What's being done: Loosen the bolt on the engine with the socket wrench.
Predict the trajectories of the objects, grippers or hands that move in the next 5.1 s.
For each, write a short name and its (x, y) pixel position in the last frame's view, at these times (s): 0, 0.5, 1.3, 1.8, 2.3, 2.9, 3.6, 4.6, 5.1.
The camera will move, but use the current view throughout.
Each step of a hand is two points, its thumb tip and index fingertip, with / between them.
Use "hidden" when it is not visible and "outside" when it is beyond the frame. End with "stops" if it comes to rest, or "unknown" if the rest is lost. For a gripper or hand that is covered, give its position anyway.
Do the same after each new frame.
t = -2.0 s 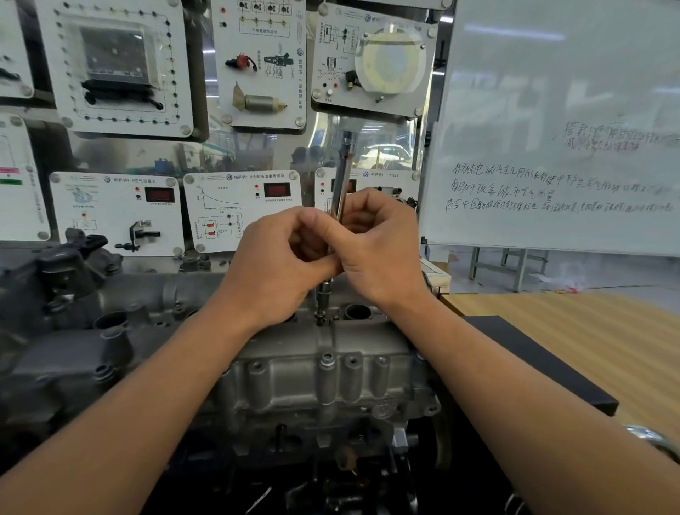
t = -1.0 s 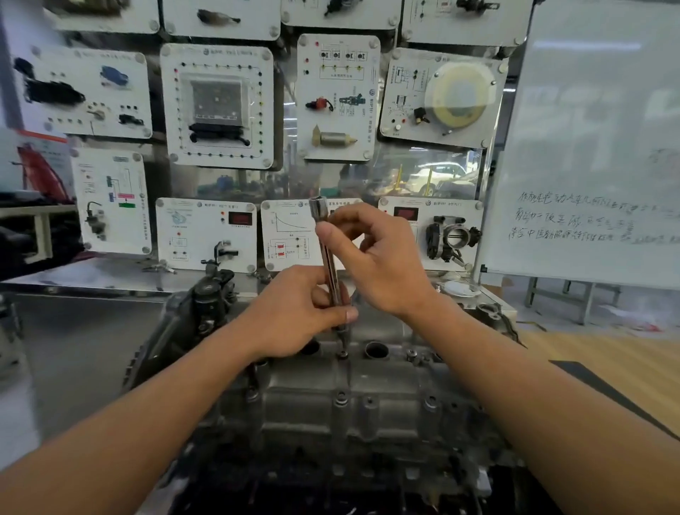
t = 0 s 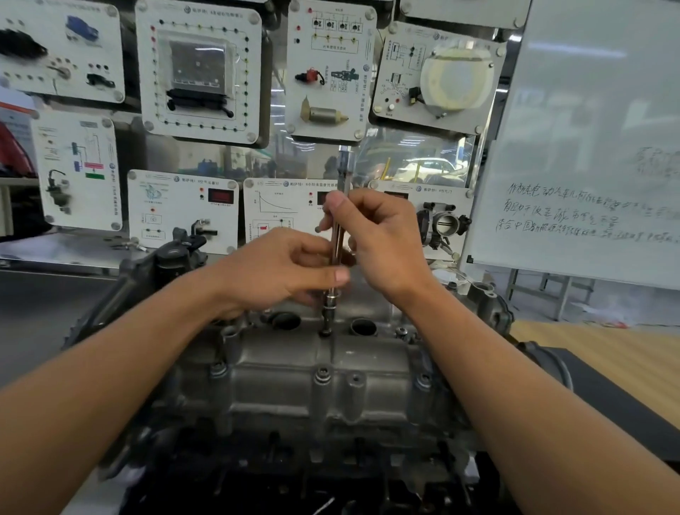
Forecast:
left hand: (348, 281)/(355, 273) (360, 275)/(336, 270) (343, 242)/(357, 246) (352, 259)/(343, 234) (332, 250)/(352, 248) (353, 257)/(347, 239) (346, 274)/(327, 264) (339, 273)/(351, 259) (346, 277)/(341, 267)
right hand: (333, 197)/(326, 222) (331, 193)/(340, 211) (347, 189)/(328, 202) (318, 216)/(332, 206) (334, 204)/(324, 209) (312, 218)/(334, 209) (327, 202)/(336, 206) (335, 206)/(318, 224) (321, 215)/(324, 219)

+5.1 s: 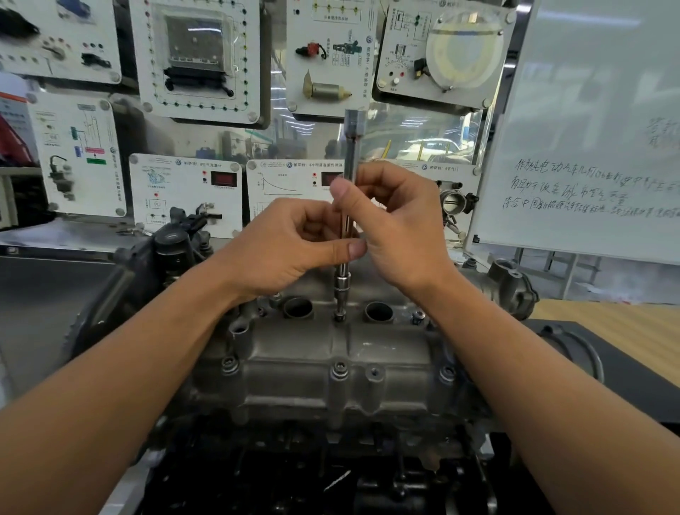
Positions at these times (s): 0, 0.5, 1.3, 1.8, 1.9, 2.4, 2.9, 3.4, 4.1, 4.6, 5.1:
left hand: (362, 248)/(354, 241) (364, 254)/(343, 245) (363, 244)/(343, 230) (361, 247)/(348, 232) (363, 249)/(343, 232) (360, 247)/(351, 226) (351, 245)/(365, 233) (347, 244)/(365, 231) (347, 245)/(363, 230) (363, 253)/(360, 237) (358, 261)/(357, 223)
right hand: (335, 185)/(338, 190) (330, 181)/(346, 185) (333, 185)/(342, 183) (331, 183)/(343, 190) (332, 184)/(346, 189) (333, 184)/(341, 188) (343, 181)/(333, 189) (347, 180)/(335, 193) (346, 181)/(339, 203) (334, 189)/(335, 197) (325, 199)/(345, 190)

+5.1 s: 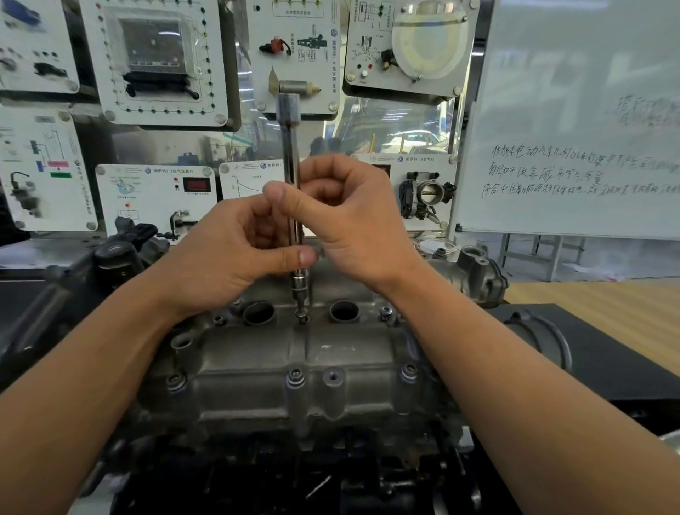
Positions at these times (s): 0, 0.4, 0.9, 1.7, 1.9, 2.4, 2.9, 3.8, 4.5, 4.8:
chrome socket extension bar with bit: (295, 207) (299, 207) (291, 207) (295, 205) (299, 206) (283, 208) (320, 209) (317, 208) (277, 166) (191, 187)
left hand: (314, 258)/(316, 219) (306, 247)/(321, 234) (324, 252)/(313, 231) (313, 247)/(316, 235) (310, 256)/(318, 239) (310, 254)/(320, 239) (305, 253)/(324, 236) (306, 262)/(310, 237) (291, 235)/(288, 213) (226, 242)/(203, 230)
right hand: (273, 196)/(294, 186) (294, 179)/(283, 198) (275, 200)/(289, 191) (288, 182)/(281, 184) (295, 174)/(287, 184) (280, 196)/(280, 183) (290, 191)/(287, 202) (270, 193)/(293, 203) (238, 94)/(266, 175) (127, 120)/(196, 182)

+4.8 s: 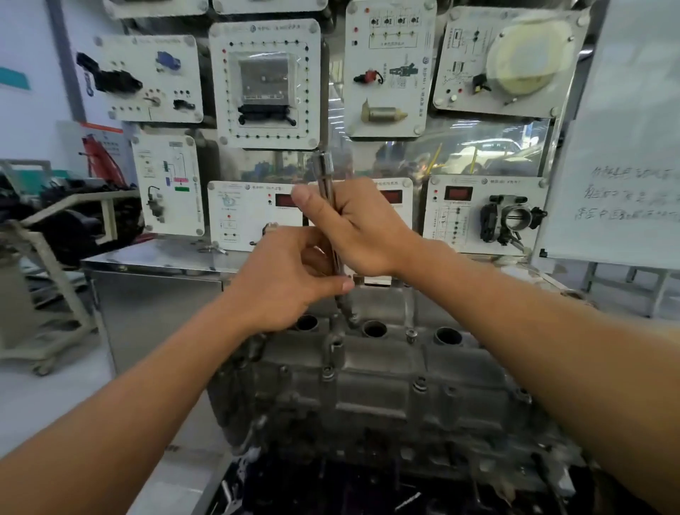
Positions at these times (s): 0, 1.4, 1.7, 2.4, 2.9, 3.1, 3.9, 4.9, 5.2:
chrome socket extension bar with bit: (335, 236) (352, 258) (332, 257) (339, 256) (338, 255) (341, 257) (336, 255) (344, 255) (343, 254)
left hand: (356, 282)/(338, 270) (362, 303)/(352, 293) (359, 303)/(335, 285) (343, 282)/(343, 271) (337, 280)/(354, 268) (348, 286)/(348, 273) (346, 276)/(339, 268) (360, 284)/(341, 275) (353, 281)/(368, 272)
right hand: (298, 186)/(339, 231) (328, 201)/(357, 248) (305, 241)/(343, 252) (318, 225)/(331, 248) (330, 217)/(324, 238) (322, 227)/(337, 245) (325, 230)/(327, 228) (322, 241)/(335, 229) (330, 226)/(317, 224)

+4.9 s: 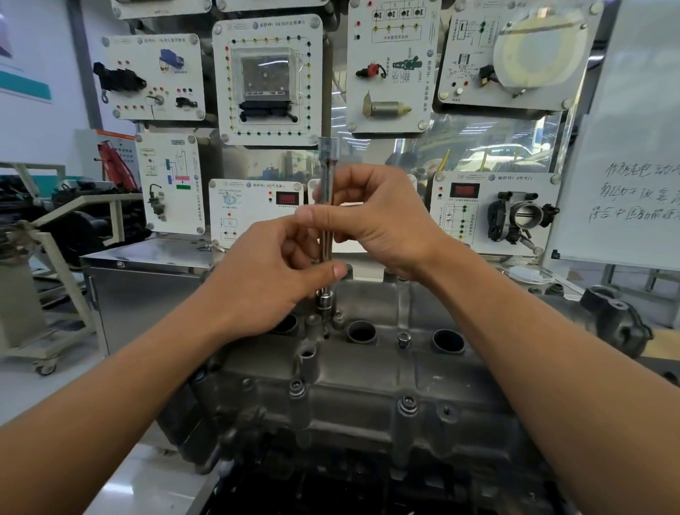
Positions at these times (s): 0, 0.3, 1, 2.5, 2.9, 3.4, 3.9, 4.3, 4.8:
left hand: (344, 266)/(323, 256) (337, 263)/(354, 254) (341, 251)/(331, 261) (348, 263)/(319, 261) (327, 258)/(344, 260) (346, 264)/(322, 257) (342, 270)/(338, 265) (334, 258)/(339, 248) (347, 258)/(331, 241)
right hand: (300, 217)/(315, 203) (310, 200)/(295, 198) (308, 200)/(318, 203) (308, 210)/(314, 205) (318, 197)/(304, 205) (302, 221)/(332, 224) (309, 213)/(310, 217) (308, 217)/(322, 236) (301, 223)/(313, 223)

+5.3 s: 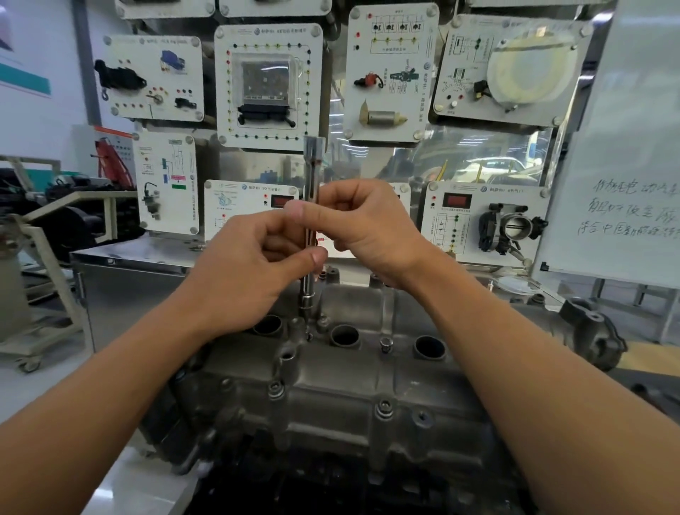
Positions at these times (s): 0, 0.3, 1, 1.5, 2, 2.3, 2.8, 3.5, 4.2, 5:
chrome socket extension bar with bit: (309, 234) (304, 234) (301, 233) (303, 235) (302, 235) (305, 235) (306, 235) (312, 235) (309, 227) outside
left hand: (325, 250)/(324, 239) (330, 247)/(323, 241) (323, 249)/(328, 241) (326, 251)/(321, 234) (328, 252)/(310, 246) (319, 251)/(326, 242) (328, 255)/(310, 237) (315, 249)/(328, 240) (316, 258)/(314, 269) outside
right hand: (293, 214)/(309, 225) (298, 214)/(297, 224) (298, 212)/(297, 225) (289, 221)/(301, 229) (288, 217)/(300, 224) (301, 206)/(298, 224) (295, 211)/(312, 217) (303, 205)/(312, 233) (291, 196)/(307, 221) outside

